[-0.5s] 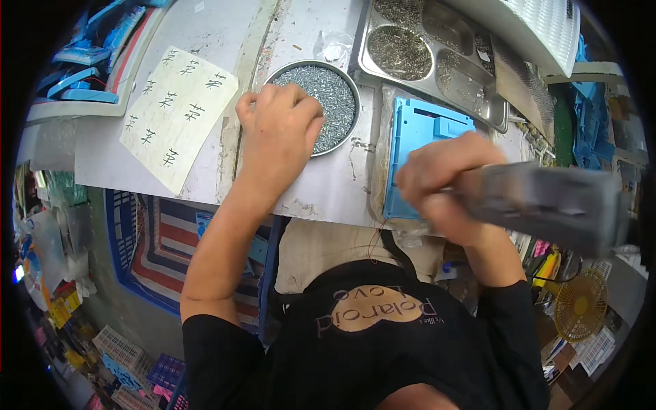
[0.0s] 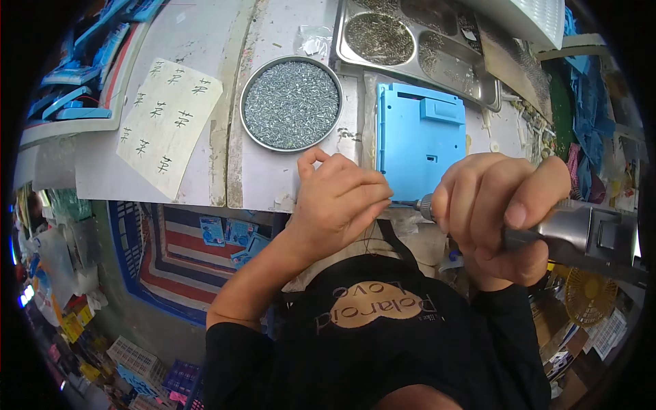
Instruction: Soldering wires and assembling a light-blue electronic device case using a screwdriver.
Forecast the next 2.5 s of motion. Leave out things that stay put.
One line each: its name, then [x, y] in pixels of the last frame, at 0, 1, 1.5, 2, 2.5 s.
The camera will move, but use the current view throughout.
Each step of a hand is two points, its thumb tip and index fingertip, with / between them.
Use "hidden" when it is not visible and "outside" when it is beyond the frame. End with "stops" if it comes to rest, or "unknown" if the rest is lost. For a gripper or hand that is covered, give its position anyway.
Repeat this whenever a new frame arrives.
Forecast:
light-blue plastic device case: [421, 145] [421, 145] [423, 145] [423, 149] [222, 227]
grey electric screwdriver: [559, 231] [559, 229] [571, 157] [579, 203] [594, 192]
left hand: [380, 203]/[383, 197] [392, 201]/[407, 172] [410, 190]/[429, 166] [410, 156]/[422, 123] [210, 248]/[201, 242]
right hand: [544, 279]/[521, 208] [483, 232]/[485, 201] [522, 126]/[518, 121] [552, 188]/[546, 171] [616, 192]/[614, 186]

